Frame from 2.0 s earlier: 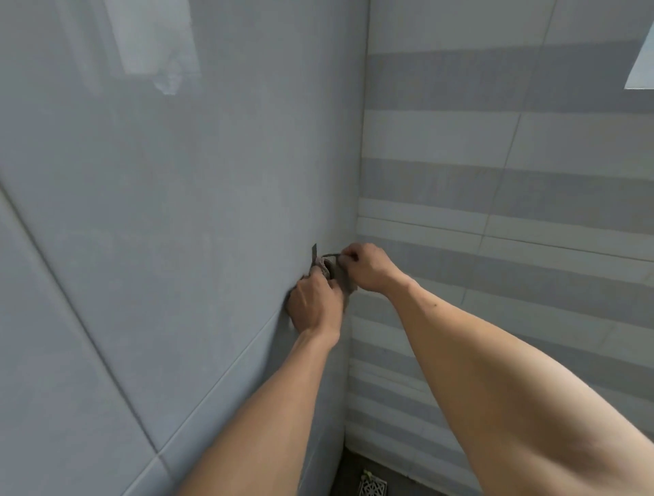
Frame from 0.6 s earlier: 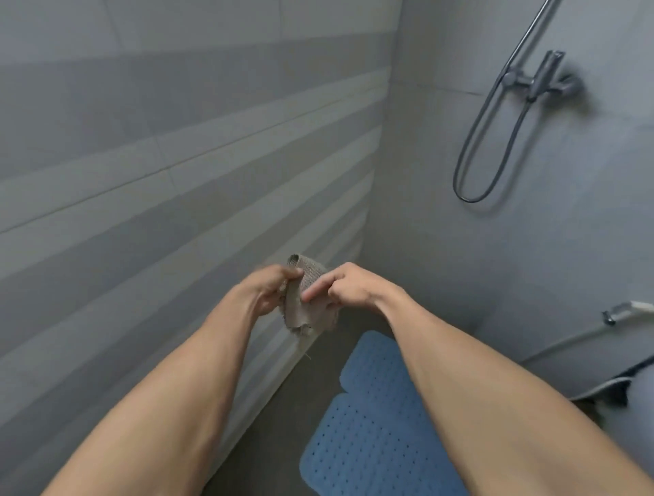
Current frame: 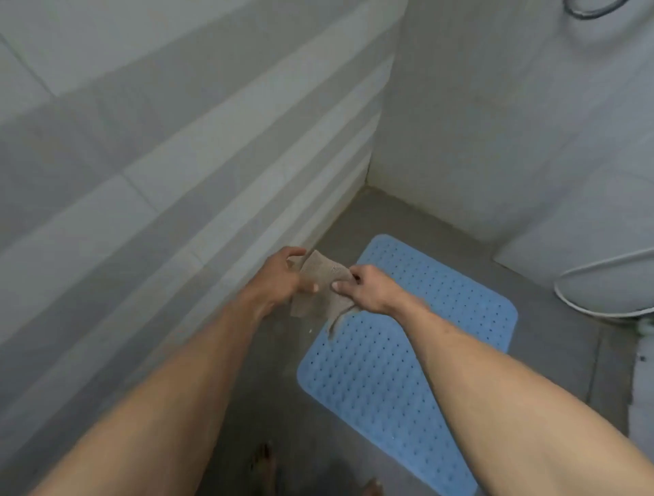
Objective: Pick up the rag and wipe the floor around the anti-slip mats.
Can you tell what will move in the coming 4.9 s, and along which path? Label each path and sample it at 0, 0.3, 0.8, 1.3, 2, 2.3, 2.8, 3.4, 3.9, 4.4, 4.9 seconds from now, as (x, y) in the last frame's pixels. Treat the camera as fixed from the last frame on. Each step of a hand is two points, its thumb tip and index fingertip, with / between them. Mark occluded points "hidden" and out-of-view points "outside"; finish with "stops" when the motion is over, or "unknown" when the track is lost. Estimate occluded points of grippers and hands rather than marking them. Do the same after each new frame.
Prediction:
beige cloth rag: (320, 287) (308, 329) (300, 336) (303, 339) (292, 330) (302, 317) (314, 298) (324, 277) (342, 247) stops
left hand: (322, 292)/(308, 255) (296, 313)/(292, 304) (288, 317)/(292, 315) (294, 331)/(291, 330) (294, 335)/(282, 319) (308, 339)/(289, 321) (332, 328)/(310, 316) (354, 316)/(350, 302) (358, 313)/(352, 298) (357, 312)/(351, 298) (369, 285)/(357, 275)
right hand: (333, 285)/(340, 290) (313, 325)/(327, 333) (308, 335)/(315, 340) (317, 342)/(323, 337) (298, 328)/(299, 313) (305, 314)/(306, 301) (316, 297)/(317, 283) (325, 273)/(328, 261) (344, 244)/(348, 233) stops

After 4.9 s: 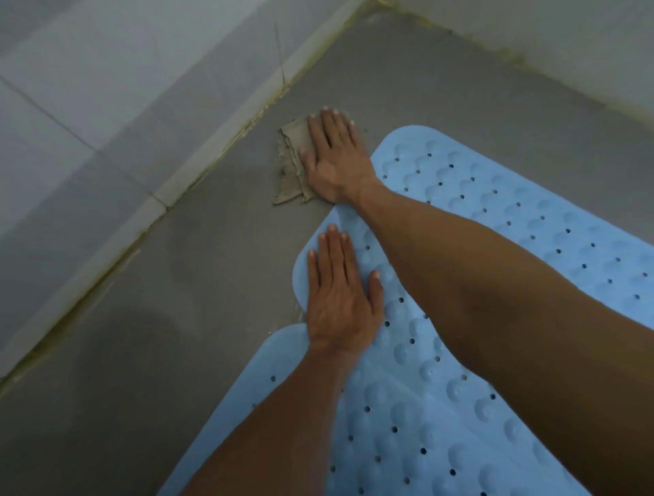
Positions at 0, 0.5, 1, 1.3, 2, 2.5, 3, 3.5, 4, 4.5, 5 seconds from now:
beige cloth rag: (299, 156) (331, 122) (375, 99) (431, 100) (574, 170) (649, 209) outside outside outside outside outside
left hand: (371, 270)/(337, 237) (390, 234)/(347, 211) (416, 212)/(374, 183) (415, 213)/(375, 182) (462, 220)/(422, 187) (575, 262)/(539, 223) (572, 263)/(539, 223) outside outside outside outside
right hand: (307, 148)/(317, 119) (340, 112)/(347, 86) (386, 90)/(393, 67) (444, 94)/(454, 73) (594, 171)/(608, 151) outside outside outside outside outside outside

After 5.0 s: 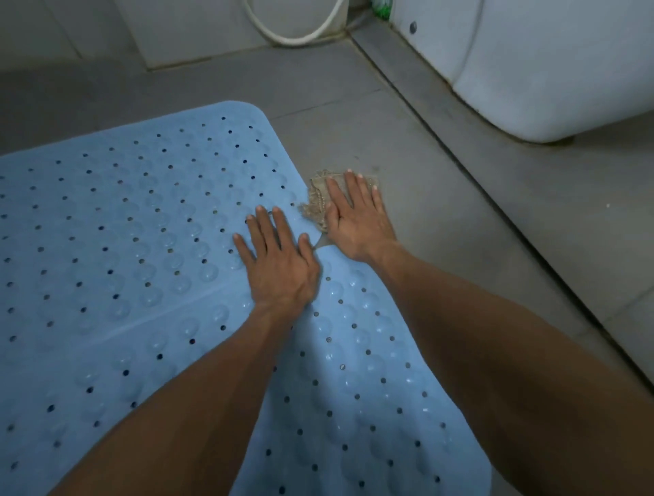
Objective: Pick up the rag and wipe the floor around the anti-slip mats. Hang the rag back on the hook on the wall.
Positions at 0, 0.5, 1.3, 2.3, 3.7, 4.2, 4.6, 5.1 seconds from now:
beige cloth rag: (329, 200) (423, 294) (494, 391) outside hidden hidden hidden outside
left hand: (301, 238)/(270, 213) (304, 236)/(271, 212) (343, 340)/(312, 290) (423, 475)/(395, 373) outside/(312, 451) outside/(154, 443) (116, 495)/(124, 415) outside
right hand: (332, 203)/(333, 176) (431, 314)/(428, 278) (497, 412)/(501, 370) outside unknown

